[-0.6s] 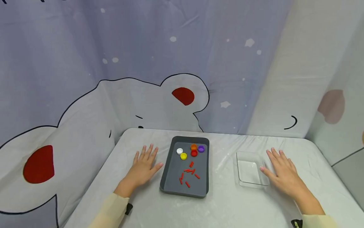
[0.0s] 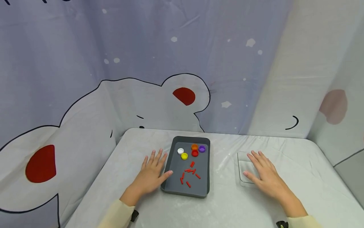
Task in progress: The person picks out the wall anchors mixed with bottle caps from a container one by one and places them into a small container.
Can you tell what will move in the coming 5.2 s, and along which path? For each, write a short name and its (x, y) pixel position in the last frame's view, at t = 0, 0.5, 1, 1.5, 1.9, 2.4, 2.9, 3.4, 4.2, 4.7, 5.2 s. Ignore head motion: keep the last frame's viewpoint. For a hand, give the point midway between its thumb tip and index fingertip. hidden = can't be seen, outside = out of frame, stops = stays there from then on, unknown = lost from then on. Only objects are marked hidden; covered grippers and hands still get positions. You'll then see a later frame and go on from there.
red wall anchor: (188, 184) (188, 184) (188, 184) (188, 184) (188, 184) (188, 184) (188, 184) (188, 184) (191, 181) (193, 175) (208, 168)
right hand: (242, 162) (228, 164) (217, 166) (202, 167) (196, 169) (187, 181) (185, 183) (186, 184) (188, 181) (191, 175) (204, 169)

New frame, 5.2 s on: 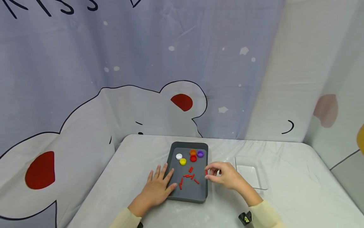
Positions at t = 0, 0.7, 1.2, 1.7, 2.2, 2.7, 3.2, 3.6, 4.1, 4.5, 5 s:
red wall anchor: (206, 172) (231, 166) (244, 165) (248, 164) (248, 176) stops
right hand: (203, 173) (227, 167) (240, 166) (245, 164) (238, 162) (225, 163) (214, 165) (207, 168) (199, 172) (196, 174) (195, 178)

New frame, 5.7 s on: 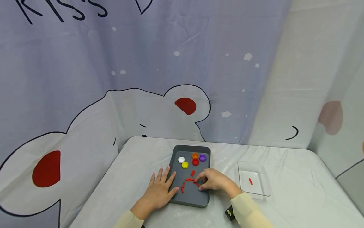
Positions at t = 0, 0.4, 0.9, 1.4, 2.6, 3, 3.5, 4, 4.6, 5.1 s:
red wall anchor: (198, 185) (198, 185) (198, 185) (199, 186) (201, 177) (207, 170) (217, 166) (229, 166) (246, 166) (250, 166)
right hand: (195, 185) (195, 185) (196, 186) (197, 186) (198, 177) (204, 171) (214, 167) (226, 166) (243, 166) (246, 166)

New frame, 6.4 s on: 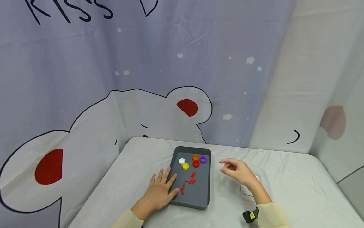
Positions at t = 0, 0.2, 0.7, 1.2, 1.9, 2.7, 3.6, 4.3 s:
red wall anchor: (194, 182) (194, 182) (194, 182) (194, 182) (194, 182) (194, 182) (195, 179) (200, 174)
right hand: (218, 166) (213, 166) (201, 167) (195, 172) (192, 180) (192, 183) (194, 181) (197, 175)

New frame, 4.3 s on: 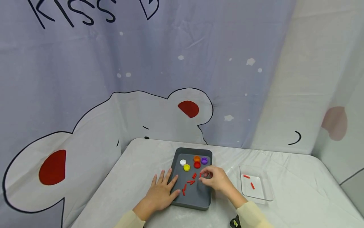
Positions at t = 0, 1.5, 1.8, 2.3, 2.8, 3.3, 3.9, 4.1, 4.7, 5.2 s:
red wall anchor: (201, 175) (240, 172) (246, 174) (251, 173) (244, 180) stops
right hand: (198, 176) (236, 173) (243, 174) (247, 173) (245, 171) (232, 168) (217, 168) (213, 168) (200, 168) (195, 169)

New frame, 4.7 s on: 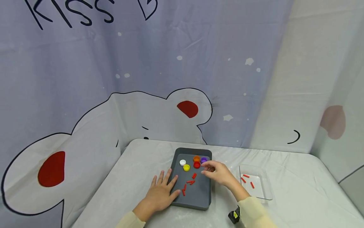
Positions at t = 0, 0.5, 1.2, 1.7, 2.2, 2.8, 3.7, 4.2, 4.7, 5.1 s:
red wall anchor: (195, 176) (195, 176) (195, 176) (195, 176) (195, 174) (196, 174) (201, 167) (215, 163) (230, 165) (242, 165)
right hand: (200, 168) (195, 169) (193, 172) (192, 174) (192, 175) (193, 174) (198, 168) (211, 164) (226, 165) (238, 166)

